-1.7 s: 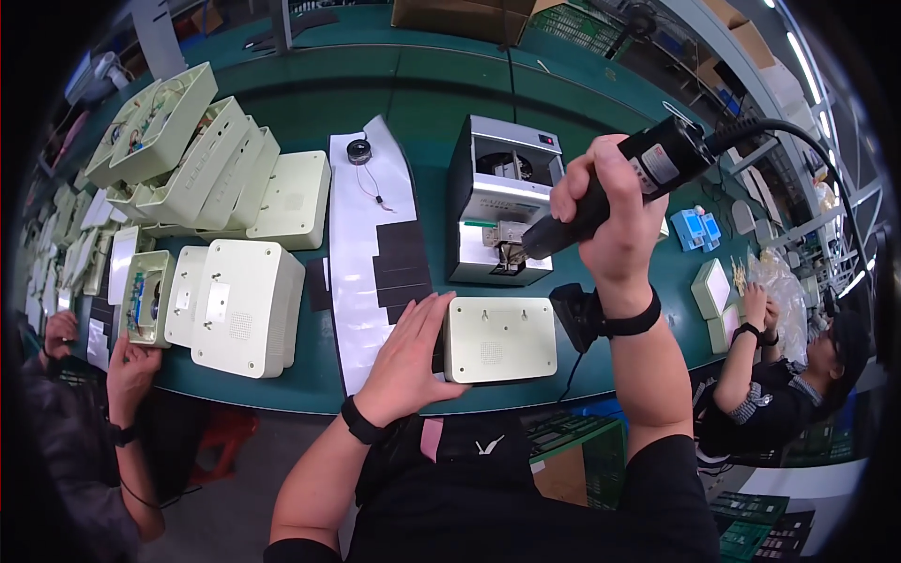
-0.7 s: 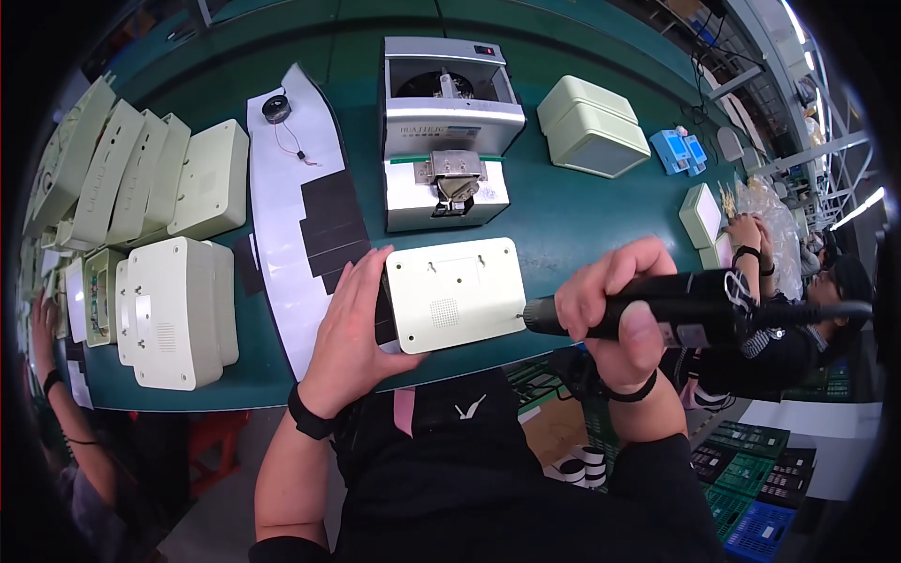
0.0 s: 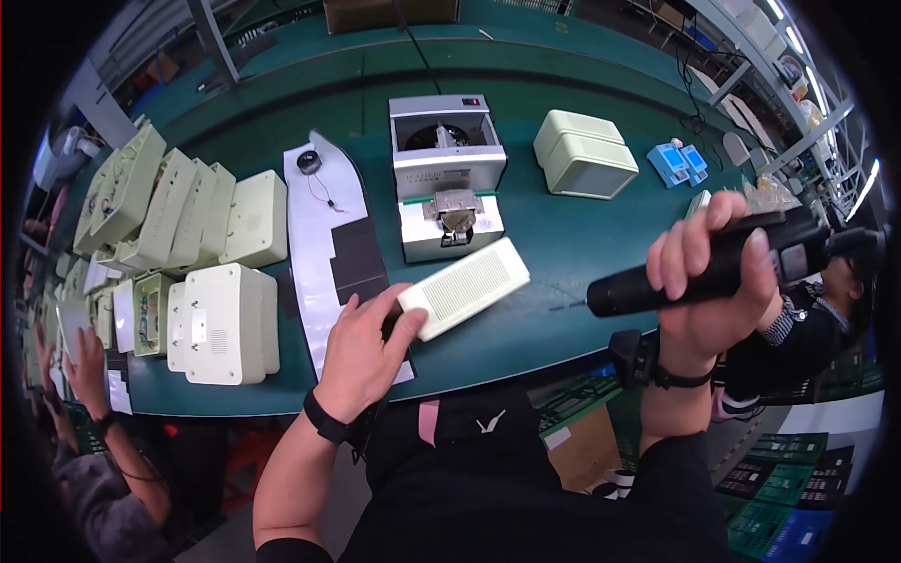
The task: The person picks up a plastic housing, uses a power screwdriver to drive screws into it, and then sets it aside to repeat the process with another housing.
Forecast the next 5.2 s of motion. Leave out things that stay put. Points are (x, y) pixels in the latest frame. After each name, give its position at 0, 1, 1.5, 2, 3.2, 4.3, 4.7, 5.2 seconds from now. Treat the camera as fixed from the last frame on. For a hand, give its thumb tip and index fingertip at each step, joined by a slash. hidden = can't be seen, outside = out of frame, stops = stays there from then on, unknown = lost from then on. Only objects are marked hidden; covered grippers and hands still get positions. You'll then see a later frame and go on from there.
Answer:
black power screwdriver: (704, 267) (682, 364) (619, 342) (646, 264) (590, 183) (556, 199) (580, 145) (496, 161)
cream plastic housing: (463, 289) (603, 193) stops
cream plastic housing: (228, 322) (228, 322) (232, 326) (450, 315) (456, 313) (456, 311) (463, 307) (466, 304)
left hand: (427, 351)/(403, 287) (462, 299)/(419, 240) (276, 361)/(202, 351) (438, 372)/(417, 287) (441, 362)/(393, 273) (441, 361)/(394, 274) (449, 360)/(403, 270) (456, 351)/(409, 260)
right hand: (763, 243)/(715, 218) (694, 350)/(675, 333) (628, 326)/(610, 308) (654, 235)/(635, 217) (568, 160)/(553, 154) (516, 190)/(520, 190) (548, 116)/(536, 119) (443, 154)/(445, 156)

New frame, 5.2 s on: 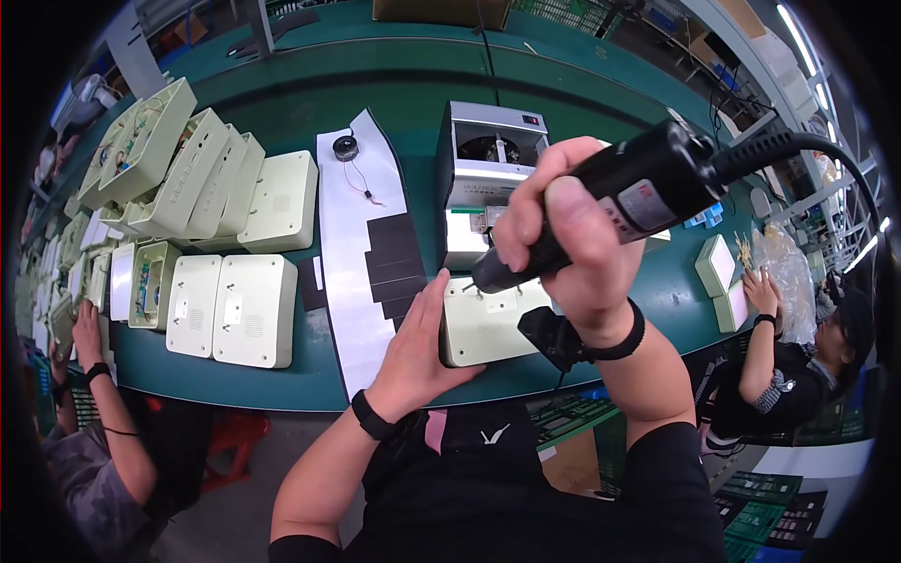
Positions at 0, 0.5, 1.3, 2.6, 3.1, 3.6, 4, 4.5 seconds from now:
black power screwdriver: (598, 204) (534, 214) (628, 179) (588, 253) (606, 167) (597, 289) (604, 167) (626, 178)
right hand: (555, 186)/(542, 184) (472, 221)/(481, 207) (590, 145)/(576, 141) (543, 245)/(545, 237) (587, 134)/(580, 130) (583, 276)/(562, 245) (603, 124)/(585, 128) (629, 133)/(601, 136)

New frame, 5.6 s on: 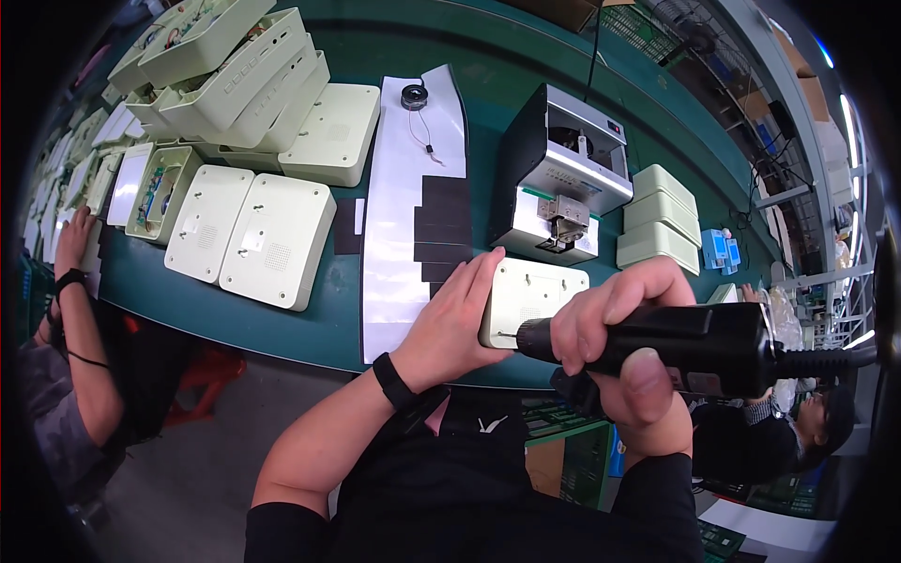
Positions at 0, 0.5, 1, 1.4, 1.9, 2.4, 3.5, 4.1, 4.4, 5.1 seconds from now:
black power screwdriver: (648, 346) (611, 329) (726, 230) (713, 244) (737, 338) (704, 309) (740, 380) (743, 397) (734, 375) (693, 337)
left hand: (509, 348)/(503, 250) (503, 349)/(501, 251) (505, 351)/(501, 254) (503, 351)/(498, 254) (499, 344)/(499, 263) (499, 339)/(507, 293) (523, 352)/(530, 344) (562, 387)/(574, 368) (521, 364)/(531, 282) (502, 358)/(513, 273)
right hand: (649, 368)/(623, 299) (578, 345)/(578, 296) (730, 201)/(708, 189) (721, 208)/(699, 200) (752, 333)/(728, 301) (701, 300)/(675, 268) (752, 409)/(733, 341) (761, 415)/(738, 364) (742, 378)/(725, 339) (699, 336)/(682, 314)

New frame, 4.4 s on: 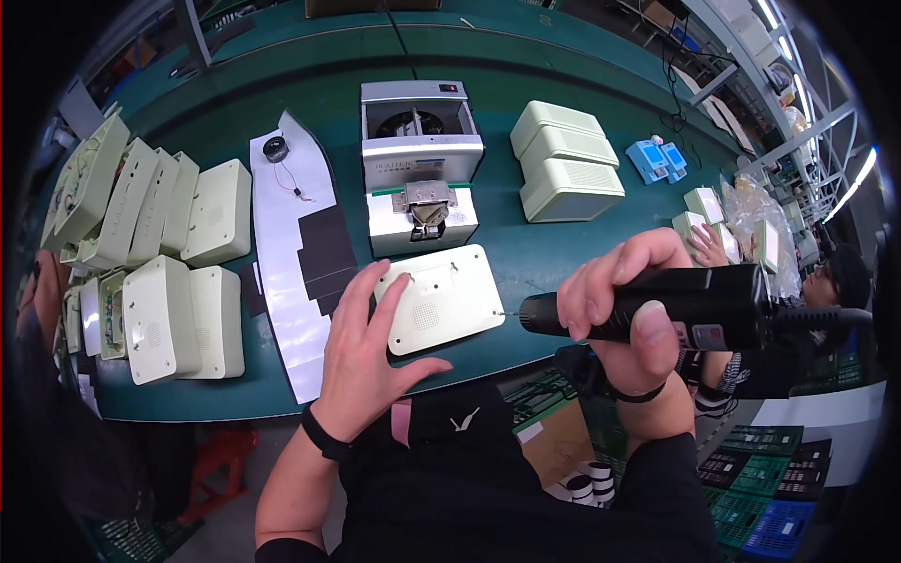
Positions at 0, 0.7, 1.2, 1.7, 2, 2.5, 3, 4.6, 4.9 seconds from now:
black power screwdriver: (648, 310) (584, 278) (584, 286) (729, 283) (733, 370) (726, 393) (677, 377) (587, 289) (589, 282)
cream plastic housing: (438, 298) (434, 300) (433, 302) (436, 290) (438, 266) (589, 228) (578, 222) stops
left hand: (439, 361)/(408, 281) (425, 359)/(396, 277) (425, 358)/(396, 279) (408, 314)/(375, 253) (405, 305)/(383, 241) (548, 243)/(534, 183) (298, 221)/(254, 185) (249, 224)/(227, 204) (250, 220)/(229, 200)
right hand: (650, 314)/(626, 265) (581, 276)/(571, 253) (568, 285)/(561, 261) (783, 266)/(737, 231) (759, 362)/(737, 336) (735, 380)/(719, 361) (704, 358)/(687, 343) (593, 253)/(574, 250) (601, 247)/(583, 240)

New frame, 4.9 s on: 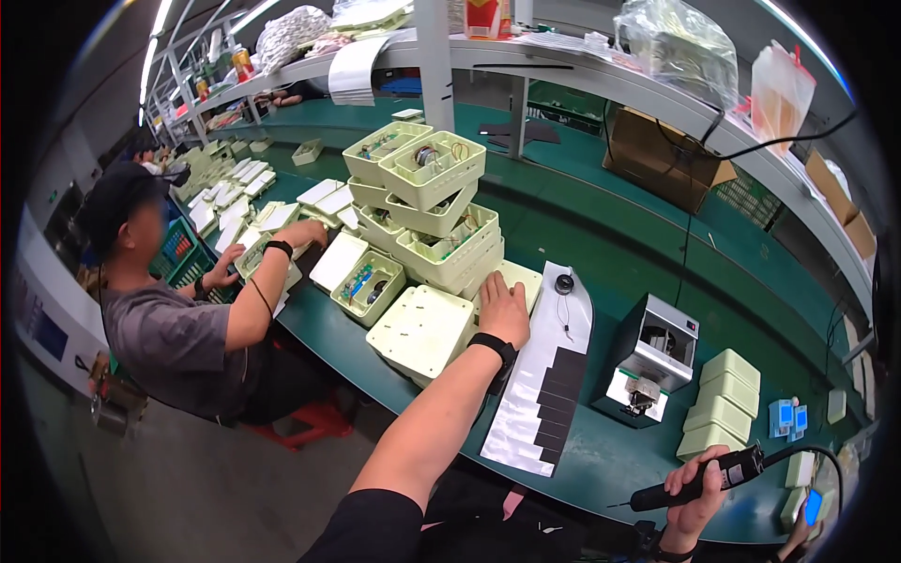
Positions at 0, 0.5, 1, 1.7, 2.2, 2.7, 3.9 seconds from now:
black power screwdriver: (698, 480) (688, 483) (695, 495) (703, 510) (706, 501) (735, 379) (711, 440)
cream plastic housing: (510, 291) (509, 290) (507, 291) (544, 319) (600, 460) stops
left hand: (515, 314)/(511, 289) (516, 317)/(513, 287) (513, 325)/(509, 287) (529, 361)/(539, 315) (553, 483)/(602, 459) (556, 477)/(584, 409) (555, 477)/(581, 410)

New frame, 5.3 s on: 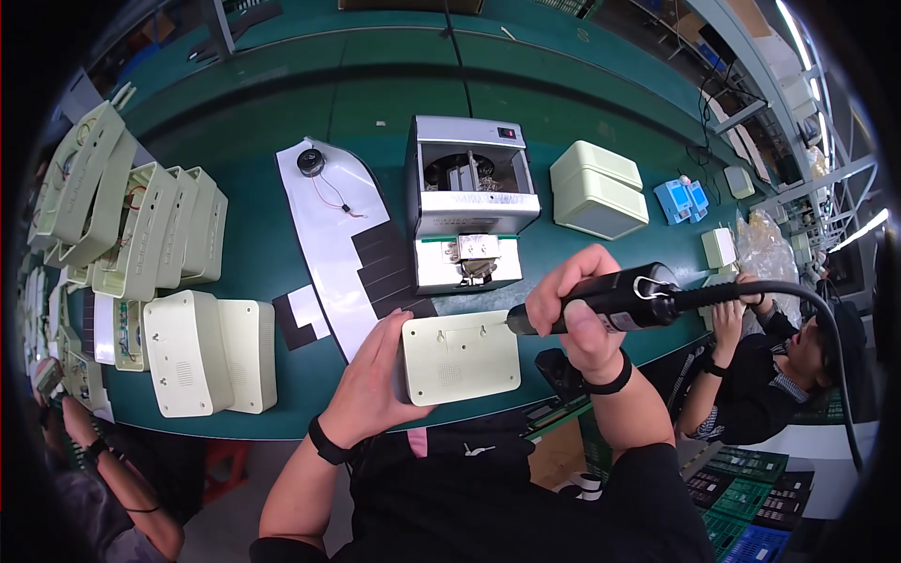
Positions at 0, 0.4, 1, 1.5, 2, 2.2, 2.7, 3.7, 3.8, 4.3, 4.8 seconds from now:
black power screwdriver: (594, 303) (630, 245) (545, 291) (503, 296) (614, 244) (596, 235) (610, 279) (566, 327) (569, 321) (592, 290) (542, 446)
cream plastic housing: (460, 358) (477, 348) (477, 347) (468, 349) (480, 345) stops
left hand: (433, 401)/(411, 316) (453, 392)/(427, 308) stops
right hand: (562, 310)/(564, 278) (602, 220)/(592, 199) (493, 299)/(498, 257) (441, 307)/(457, 272) (615, 217)/(591, 192) (598, 204)/(578, 187) (615, 255)/(589, 231) (536, 332)/(542, 296) (547, 320)/(548, 285) (594, 272)/(572, 245) (530, 503)/(533, 412)

